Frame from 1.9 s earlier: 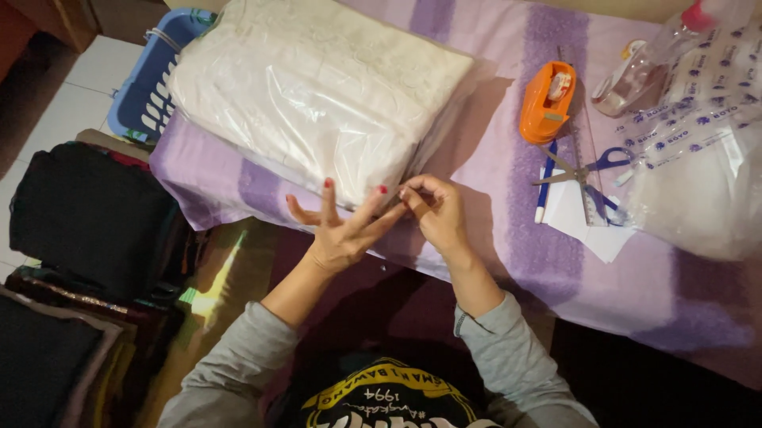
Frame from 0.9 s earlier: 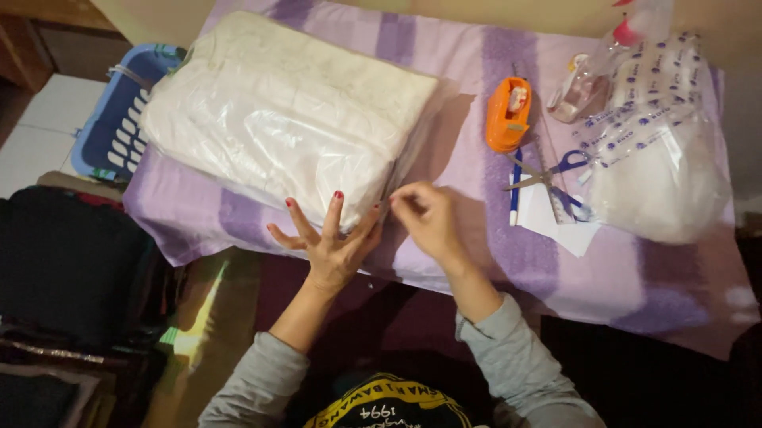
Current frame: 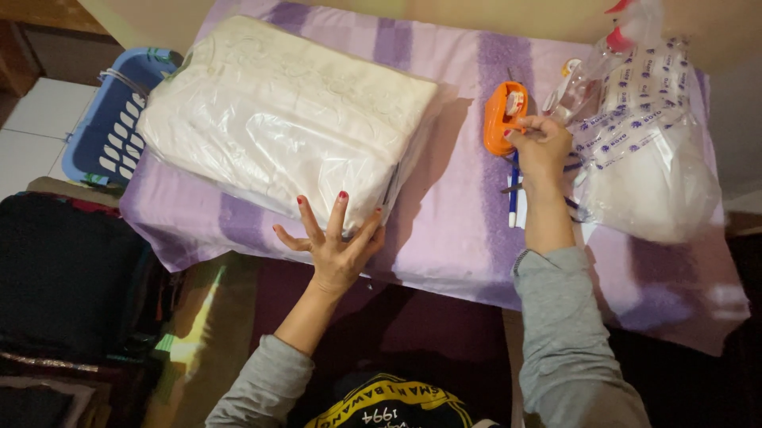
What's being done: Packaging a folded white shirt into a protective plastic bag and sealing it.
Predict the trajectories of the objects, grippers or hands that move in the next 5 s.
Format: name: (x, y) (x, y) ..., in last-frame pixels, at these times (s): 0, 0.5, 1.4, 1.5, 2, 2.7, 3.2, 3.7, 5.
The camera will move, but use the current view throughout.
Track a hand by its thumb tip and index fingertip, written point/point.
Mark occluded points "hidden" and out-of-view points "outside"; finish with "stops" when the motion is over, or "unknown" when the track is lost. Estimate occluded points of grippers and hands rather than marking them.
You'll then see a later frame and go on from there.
right hand: (504, 128)/(517, 117) (516, 132)/(527, 128) (517, 120)/(517, 117) (517, 123)/(517, 123) (508, 142)/(510, 140) (507, 144)/(513, 142) (387, 207)/(392, 200) (384, 206)/(392, 197) (397, 171)/(405, 157)

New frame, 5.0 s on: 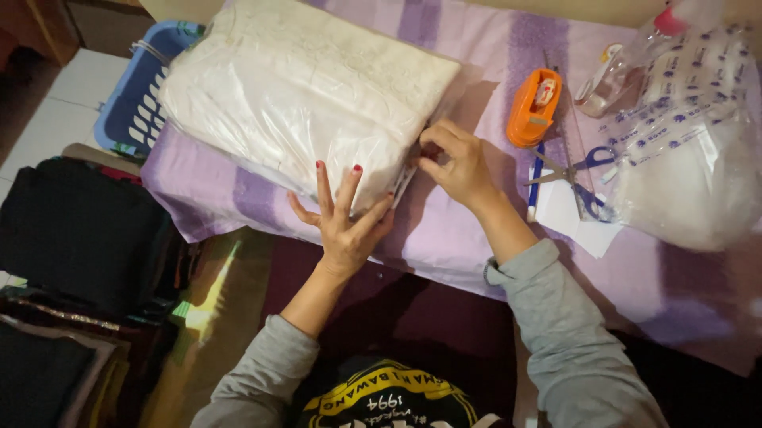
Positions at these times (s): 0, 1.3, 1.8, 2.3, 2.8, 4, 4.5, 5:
folded white shirt in clear plastic bag: (311, 99) (298, 100) (297, 91) (295, 85) (295, 86) (289, 79) (293, 70) (301, 67)
left hand: (394, 201)/(391, 199) (375, 178)/(371, 103) (416, 179)/(421, 162) (430, 151)/(429, 145) (432, 158)/(437, 151) (446, 142)/(450, 135) (444, 138)/(448, 137) (440, 136)/(442, 138)
right hand: (412, 161)/(421, 147) (430, 198)/(446, 171) (429, 183)/(435, 186) (431, 172)/(446, 157) (451, 164)/(449, 158) (441, 160)/(443, 156) (428, 153)/(428, 151) (428, 164)/(429, 155)

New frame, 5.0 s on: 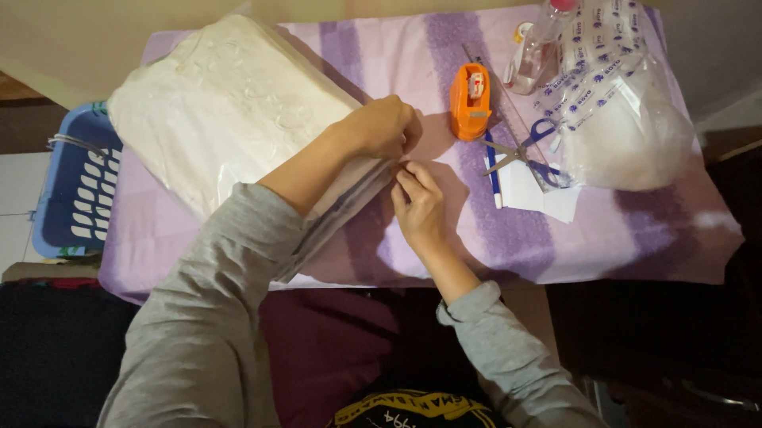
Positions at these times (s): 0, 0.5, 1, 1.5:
right hand: (398, 183)/(397, 175) (425, 175)/(425, 168) (472, 118)/(478, 108) (469, 121)/(478, 110)

